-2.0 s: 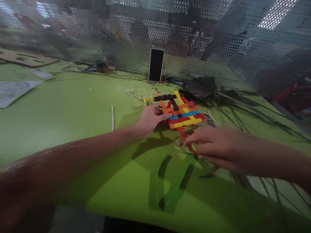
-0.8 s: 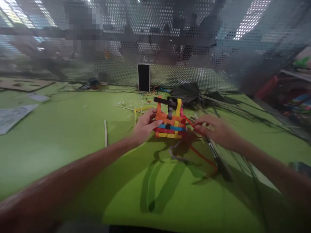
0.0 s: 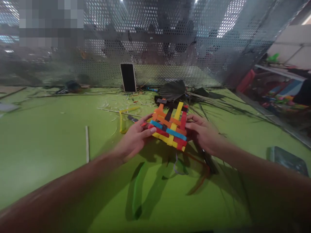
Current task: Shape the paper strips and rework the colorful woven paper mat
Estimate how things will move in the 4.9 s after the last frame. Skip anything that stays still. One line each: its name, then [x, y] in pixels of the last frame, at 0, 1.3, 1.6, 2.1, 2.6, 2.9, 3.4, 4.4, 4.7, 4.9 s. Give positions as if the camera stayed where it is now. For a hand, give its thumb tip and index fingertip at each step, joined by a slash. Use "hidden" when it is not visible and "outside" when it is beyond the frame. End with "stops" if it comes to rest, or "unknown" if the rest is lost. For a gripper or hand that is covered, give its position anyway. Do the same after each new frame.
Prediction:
colorful woven paper mat: [170, 126] [162, 125] [160, 127] [158, 126] [153, 123] [156, 125] stops
purple paper strip: [176, 163] [163, 148] [157, 143] [163, 143] [161, 144] [164, 164] stops
pink-red paper strip: [184, 118] [180, 129] [177, 128] [173, 129] [173, 125] [182, 126] [180, 129] [175, 129] stops
right hand: [183, 126]/[184, 123] [183, 122]/[186, 124] [184, 119]/[187, 122] [190, 112]/[191, 117] [183, 122]/[182, 114] [181, 134]/[177, 127] [178, 129]/[177, 131] [179, 124]/[182, 128] stops

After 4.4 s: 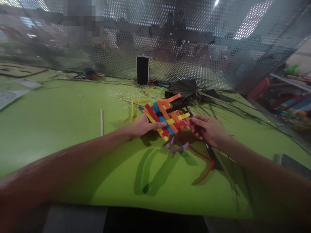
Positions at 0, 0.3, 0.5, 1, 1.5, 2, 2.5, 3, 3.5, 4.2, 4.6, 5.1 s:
colorful woven paper mat: [166, 119] [168, 120] [167, 119] [166, 117] [166, 117] [166, 118] [164, 117] [151, 103] [136, 90] [120, 75] [125, 85] [121, 82]
pink-red paper strip: [185, 124] [185, 125] [184, 125] [185, 123] [186, 123] [186, 123] [196, 116] [196, 108] [189, 120] [181, 125] [186, 130] [196, 139]
left hand: [168, 126]/[166, 122] [169, 131]/[168, 122] [169, 129]/[168, 121] [170, 130]/[165, 129] [169, 131]/[163, 133] [171, 130]/[162, 132] [165, 128]/[164, 126] [149, 108]/[147, 103] [138, 93]/[134, 90] [122, 77]/[117, 76] [126, 90]/[122, 86] [120, 87]/[118, 86]
right hand: [189, 119]/[192, 124] [189, 119]/[191, 124] [189, 120]/[191, 124] [190, 118]/[193, 122] [190, 118]/[194, 123] [192, 119]/[195, 123] [205, 110]/[209, 115] [212, 110]/[223, 115] [200, 113]/[202, 118] [188, 125]/[184, 120] [158, 119]/[156, 109] [168, 106]/[168, 106]

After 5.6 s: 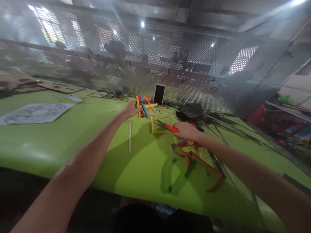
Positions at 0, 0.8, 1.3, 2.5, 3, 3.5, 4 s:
colorful woven paper mat: [144, 106] [144, 106] [144, 105] [139, 106] [137, 100] [138, 101] [130, 99]
red utility knife: [171, 128] [183, 145] stops
bent yellow paper strip: [153, 126] [153, 126] [158, 118] [188, 145] stops
left hand: [143, 110]/[141, 109] [142, 109]/[139, 110] [141, 109]/[137, 109] [137, 109]/[136, 109] [132, 104]/[132, 104] [133, 105]/[132, 105] [127, 103]/[125, 105]

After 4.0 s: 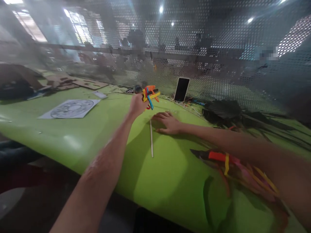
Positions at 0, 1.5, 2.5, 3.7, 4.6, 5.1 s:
colorful woven paper mat: [151, 96] [149, 80] [154, 85] [159, 93] [161, 96] [166, 105]
dark palm leaf with long stems: [224, 111] [224, 111] [224, 111] [224, 114] [227, 117] [229, 120]
bent orange paper strip: [254, 132] [254, 132] [254, 132] [243, 130] [305, 176] outside
left hand: [148, 100]/[146, 102] [146, 87]/[146, 87] [151, 92]/[150, 92] [154, 98]/[153, 99] [155, 101]/[154, 100] [162, 108]/[158, 109]
right hand: [157, 127]/[152, 115] [178, 104]/[178, 95] [226, 132]/[222, 131] [227, 102]/[223, 102] unknown

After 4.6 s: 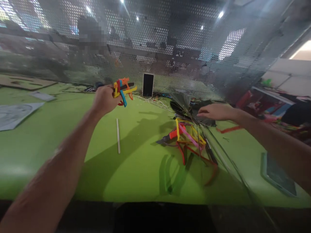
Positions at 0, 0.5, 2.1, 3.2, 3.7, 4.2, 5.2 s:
colorful woven paper mat: [124, 90] [131, 100] [148, 123] stops
bent orange paper strip: [225, 135] [260, 160] stops
left hand: [118, 95]/[117, 95] [126, 103]/[124, 104] [186, 128]/[186, 125] [185, 127]/[185, 127] [185, 128]/[185, 128] [181, 126]/[180, 127] [182, 126]/[182, 126]

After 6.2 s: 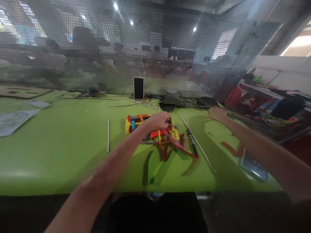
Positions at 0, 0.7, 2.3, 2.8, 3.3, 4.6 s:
colorful woven paper mat: [135, 122] [135, 122] [135, 122] [135, 122] [137, 123] [147, 124]
left hand: [166, 123]/[170, 122] [144, 110]/[147, 108] [143, 110]/[145, 110] [141, 112]/[145, 110] [139, 114]/[141, 114] [146, 102]/[149, 102]
right hand: [207, 115]/[207, 116] [188, 120]/[185, 120] unknown

